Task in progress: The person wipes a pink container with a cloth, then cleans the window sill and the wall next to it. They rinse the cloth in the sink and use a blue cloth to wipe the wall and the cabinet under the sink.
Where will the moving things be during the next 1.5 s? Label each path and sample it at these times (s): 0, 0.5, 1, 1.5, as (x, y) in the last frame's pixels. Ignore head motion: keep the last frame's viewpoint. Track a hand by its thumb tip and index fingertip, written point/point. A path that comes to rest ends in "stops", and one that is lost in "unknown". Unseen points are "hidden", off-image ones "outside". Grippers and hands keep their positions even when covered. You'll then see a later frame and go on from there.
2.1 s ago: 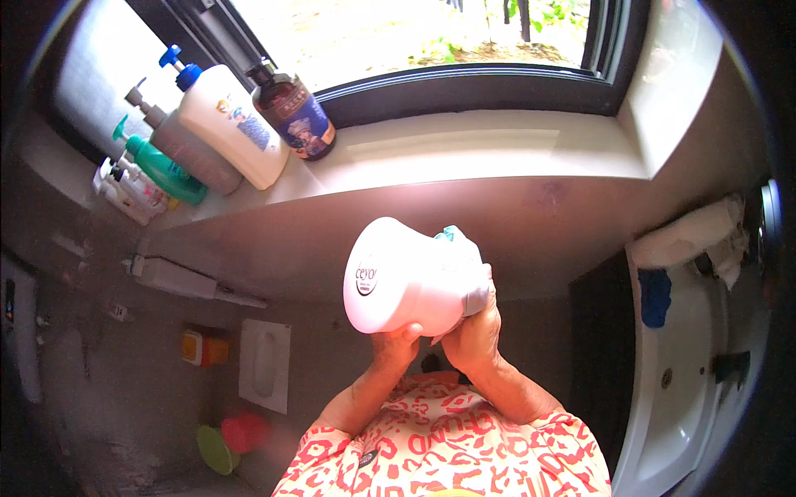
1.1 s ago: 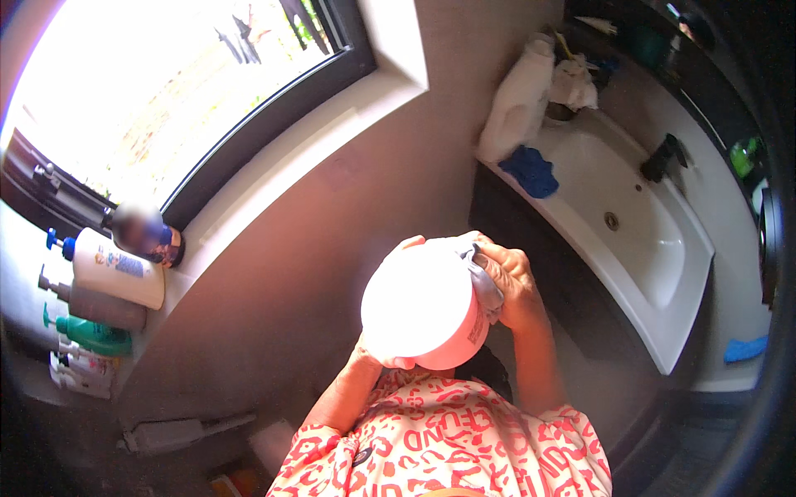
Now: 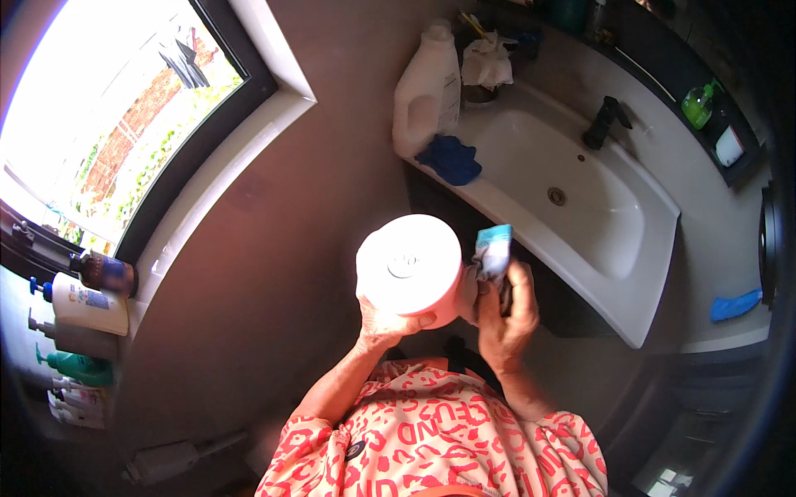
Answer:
pink round container: (414, 270) (442, 279) (474, 276) (538, 237)
grey and teal cloth: (489, 267) (483, 235) (523, 245) (557, 315)
left hand: (432, 313)/(404, 258) (460, 327)/(427, 252) (480, 326)/(457, 249) (551, 270)/(515, 227)
right hand: (485, 285)/(493, 262) (498, 252)/(486, 226) (525, 242)/(500, 233) (577, 285)/(566, 286)

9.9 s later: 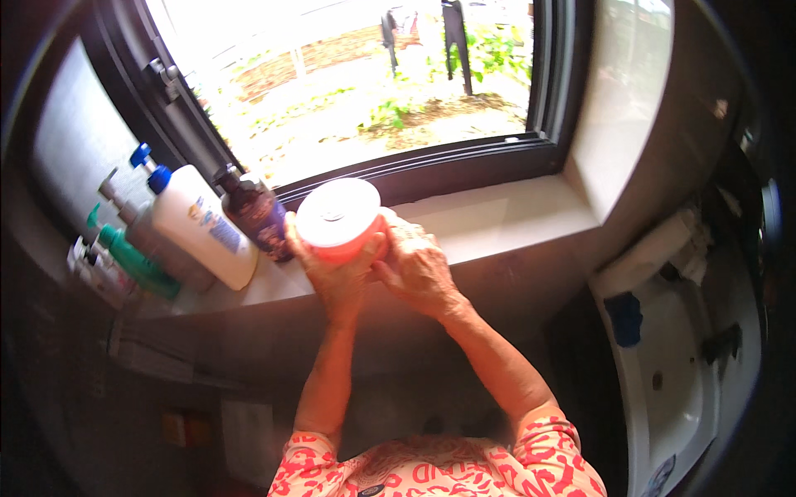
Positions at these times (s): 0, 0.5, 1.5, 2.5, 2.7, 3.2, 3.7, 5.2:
pink round container: (341, 220) (293, 281) stops
grey and teal cloth: (663, 475) (663, 475) (671, 471) (549, 201) (486, 207) (404, 253) (564, 204) (614, 98)
left hand: (376, 237)/(298, 215) (388, 277)/(331, 258) (450, 280)/(432, 259) (490, 337)/(462, 312) (497, 356)/(466, 323) (488, 358)/(456, 330) (496, 347)/(464, 322) (459, 292)/(442, 282)
right hand: (376, 263)/(386, 213) (428, 285)/(433, 262) (649, 478)/(656, 472) (527, 226)/(534, 217) (475, 249)/(483, 230) (431, 299)/(417, 264) (547, 231)/(550, 210) (615, 130)/(612, 99)

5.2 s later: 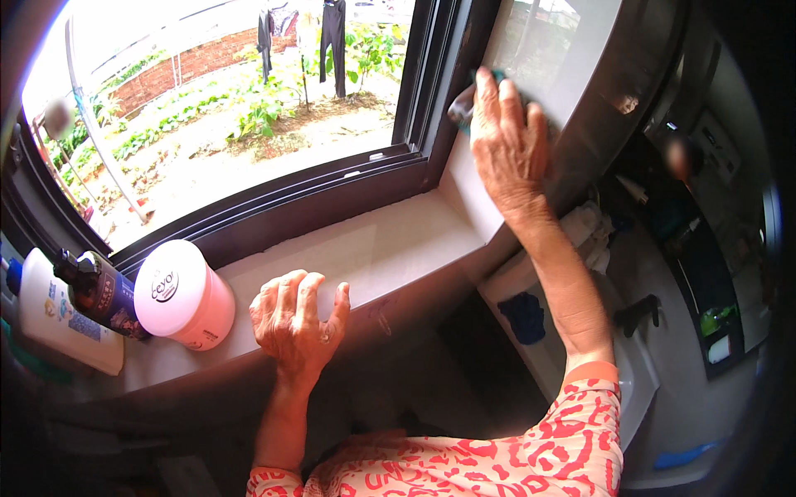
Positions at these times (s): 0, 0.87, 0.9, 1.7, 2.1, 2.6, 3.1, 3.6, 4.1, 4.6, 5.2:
grey and teal cloth: (475, 103) (495, 78) (500, 67) (435, 194) (357, 261) (455, 234) (522, 188) (582, 140) (546, 102) (619, 103) (544, 121)
left hand: (337, 289)/(318, 281) (335, 289)/(318, 286) (336, 290)/(319, 286) (333, 289)/(320, 288) (338, 287)/(317, 280) (335, 288)/(319, 284) (328, 286)/(314, 285) (323, 289)/(311, 290) (354, 277)/(348, 278) (371, 286)/(361, 282) (369, 287)/(361, 286)
right hand: (486, 126)/(485, 97) (522, 92)/(513, 60) (525, 85)/(520, 52) (433, 223)/(435, 201) (384, 298)/(368, 264) (435, 280)/(461, 248) (494, 213)/(516, 186) (559, 154)/(576, 141) (529, 128)/(540, 101) (603, 103)/(620, 93) (527, 147)/(539, 123)

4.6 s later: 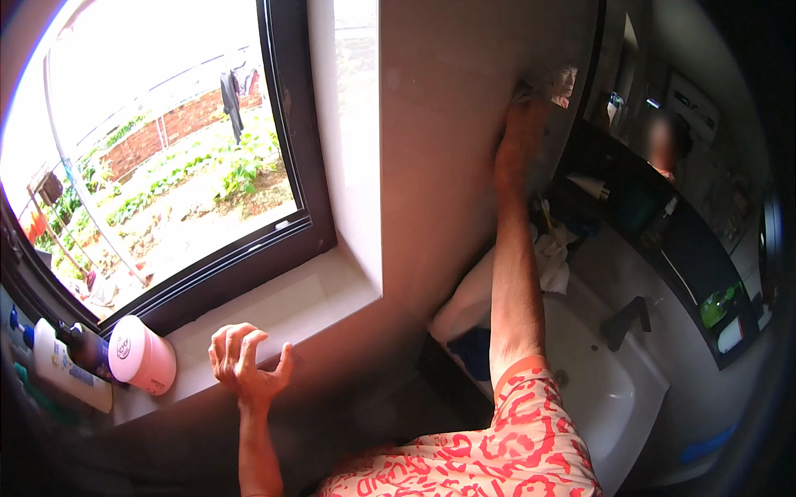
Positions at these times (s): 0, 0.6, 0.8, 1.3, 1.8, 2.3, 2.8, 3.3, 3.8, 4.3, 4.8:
grey and teal cloth: (527, 94) (408, 153) (444, 104) (404, 133) (415, 144) (389, 263) (330, 331) (390, 296) (408, 300) (324, 344) (359, 331)
left hand: (279, 343)/(264, 341) (280, 343)/(267, 344) (275, 345)/(265, 345) (375, 328)/(352, 294) (325, 342)/(297, 331) (261, 390)/(217, 386) (256, 409)/(219, 385) (258, 390)/(218, 371) (255, 390)/(212, 371) (259, 392)/(216, 371) (265, 402)/(222, 369)
right hand: (505, 102)/(528, 82) (391, 189)/(403, 157) (432, 137)/(449, 107) (422, 159)/(436, 117) (417, 179)/(439, 125) (370, 288)/(405, 251) (307, 341)/(339, 314) (352, 310)/(382, 295) (376, 312)/(389, 303) (302, 353)/(338, 336) (322, 338)/(352, 327)

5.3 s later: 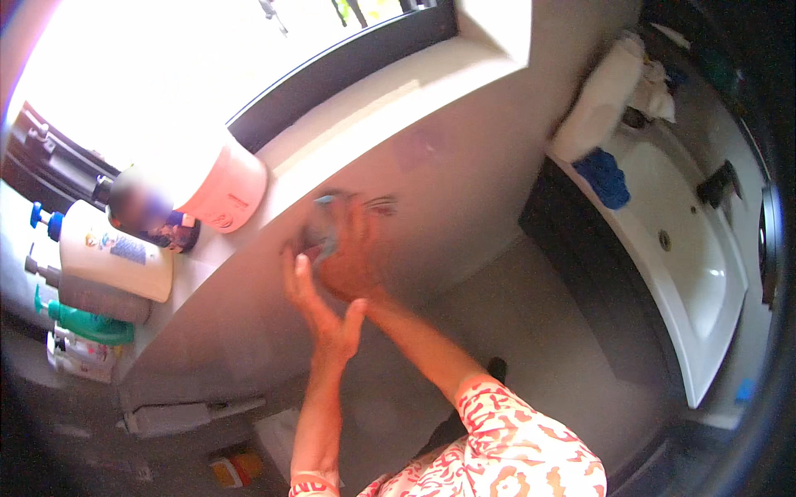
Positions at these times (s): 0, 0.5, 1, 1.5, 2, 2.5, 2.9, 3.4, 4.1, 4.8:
grey and teal cloth: (330, 224) (444, 186) (623, 252) (669, 230) (645, 240) (658, 237) (659, 221) (631, 225) (662, 226) (646, 242)
black faucet handle: (733, 178) (733, 178) (733, 178) (733, 178) (722, 165) stops
left hand: (363, 297)/(299, 259) (412, 293)/(395, 264) (620, 265)/(616, 248) (670, 233)/(663, 224) (648, 239)/(639, 231) (656, 239)/(656, 233) (641, 210)/(636, 207) (623, 229)/(613, 230) (651, 218)/(657, 226) (630, 213)/(632, 224)
right hand: (308, 249)/(319, 210) (454, 215)/(451, 195) (626, 281)/(641, 230) (733, 211)/(726, 208) (725, 179)/(720, 183) (669, 248)/(661, 237) (676, 235)/(674, 232) (640, 235)/(645, 232) (659, 227)/(657, 224) (664, 232)/(666, 233)

